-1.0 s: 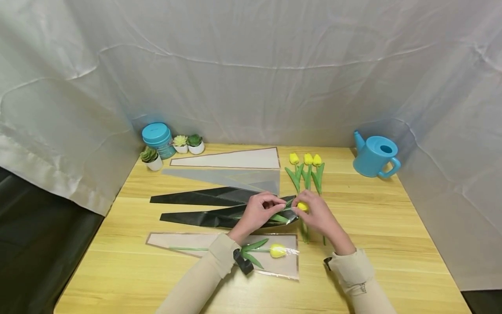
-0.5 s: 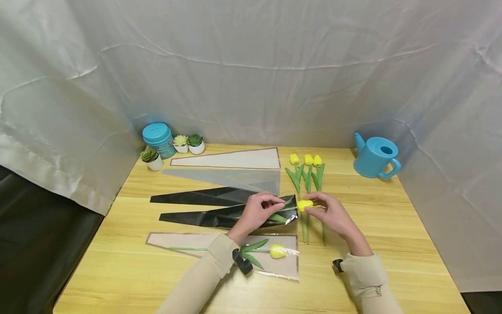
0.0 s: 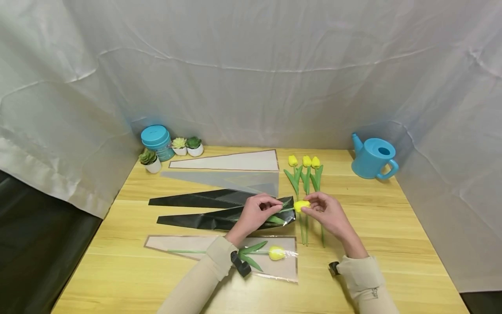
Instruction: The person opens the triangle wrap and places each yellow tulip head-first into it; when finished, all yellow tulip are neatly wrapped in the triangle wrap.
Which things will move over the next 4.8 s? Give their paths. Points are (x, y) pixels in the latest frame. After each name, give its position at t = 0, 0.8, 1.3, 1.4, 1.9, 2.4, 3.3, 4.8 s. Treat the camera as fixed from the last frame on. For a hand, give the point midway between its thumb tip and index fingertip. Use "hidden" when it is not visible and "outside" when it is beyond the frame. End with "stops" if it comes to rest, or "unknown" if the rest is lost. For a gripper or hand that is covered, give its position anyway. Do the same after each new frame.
yellow tulip: (277, 214) (269, 217) (266, 212) (266, 212) (263, 214) (261, 216) (253, 220) (246, 222)
left hand: (284, 206) (285, 207) (275, 209) (274, 210) (275, 209) (275, 210) (271, 213) (264, 200)
right hand: (303, 205) (296, 209) (298, 206) (298, 205) (295, 208) (291, 210) (293, 212) (321, 199)

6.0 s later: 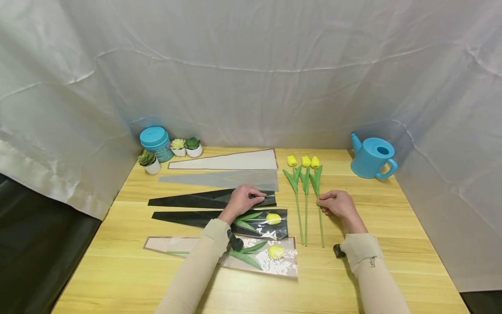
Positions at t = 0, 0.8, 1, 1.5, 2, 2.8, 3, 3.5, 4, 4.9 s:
yellow tulip: (317, 191) (325, 189) (328, 186) (337, 173) (345, 173) (331, 177) (326, 179) (312, 185) (304, 188) (298, 191)
black triangle wrap: (213, 199) (214, 199) (215, 199) (216, 198) (217, 198) (220, 197) (222, 197) (225, 198) stops
right hand: (319, 200) (326, 198) (328, 195) (329, 185) (327, 181) (309, 183) (304, 184) (294, 189) (287, 192) (284, 196)

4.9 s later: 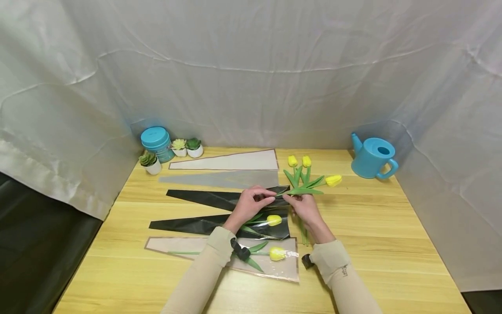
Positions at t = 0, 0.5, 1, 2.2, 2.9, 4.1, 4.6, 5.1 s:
yellow tulip: (299, 191) (297, 201) (298, 202) (299, 199) (291, 197) (280, 201) stops
right hand: (285, 196) (293, 198) (327, 190) (324, 199) (316, 196) (299, 199) stops

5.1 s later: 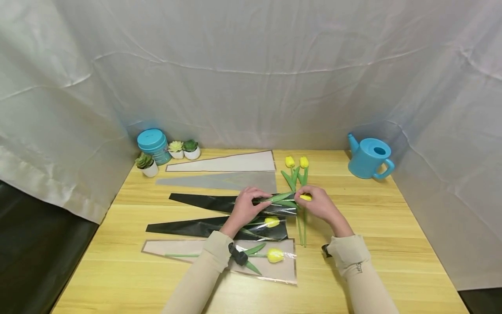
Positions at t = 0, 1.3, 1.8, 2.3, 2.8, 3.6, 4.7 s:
yellow tulip: (275, 201) (274, 201) (270, 202) (262, 203) (261, 203) (259, 202) (247, 203)
black triangle wrap: (232, 203) (233, 205) (233, 205) (234, 204) (234, 204) (231, 205) (218, 206)
left hand: (273, 199) (274, 197) (275, 197) (277, 198) (276, 197) (273, 197) (262, 200)
right hand: (297, 199) (301, 197) (298, 197) (295, 199) (294, 199) (295, 199) (311, 195)

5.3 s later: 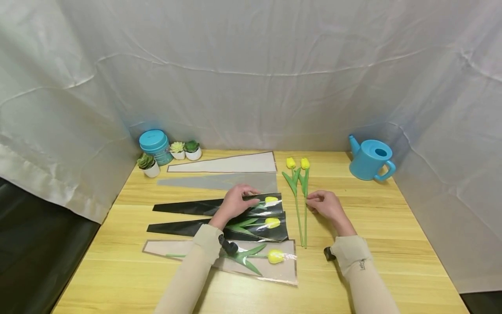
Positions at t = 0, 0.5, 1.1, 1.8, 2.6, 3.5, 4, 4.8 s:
yellow tulip: (305, 192) (305, 192) (305, 192) (305, 192) (305, 192) (306, 193) (307, 193) (323, 178)
left hand: (262, 197) (267, 182) (269, 184) (270, 184) (267, 183) (267, 180) stops
right hand: (309, 200) (307, 200) (307, 200) (307, 201) (307, 201) (307, 201) (308, 202) (319, 189)

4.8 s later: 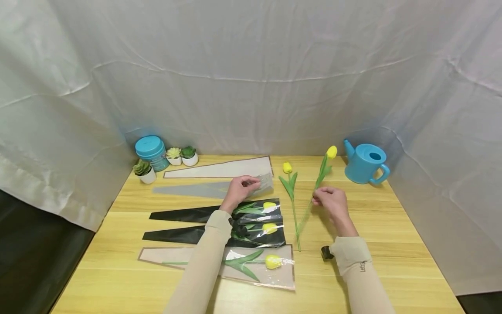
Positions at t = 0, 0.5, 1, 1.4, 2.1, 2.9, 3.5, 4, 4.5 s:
yellow tulip: (319, 181) (334, 172) (344, 172) (341, 173) (315, 174) (297, 178) (291, 180) (292, 188) (292, 193)
right hand: (316, 192) (321, 182) (325, 177) (321, 176) (299, 177) (283, 183) (277, 186) (287, 191) (319, 180)

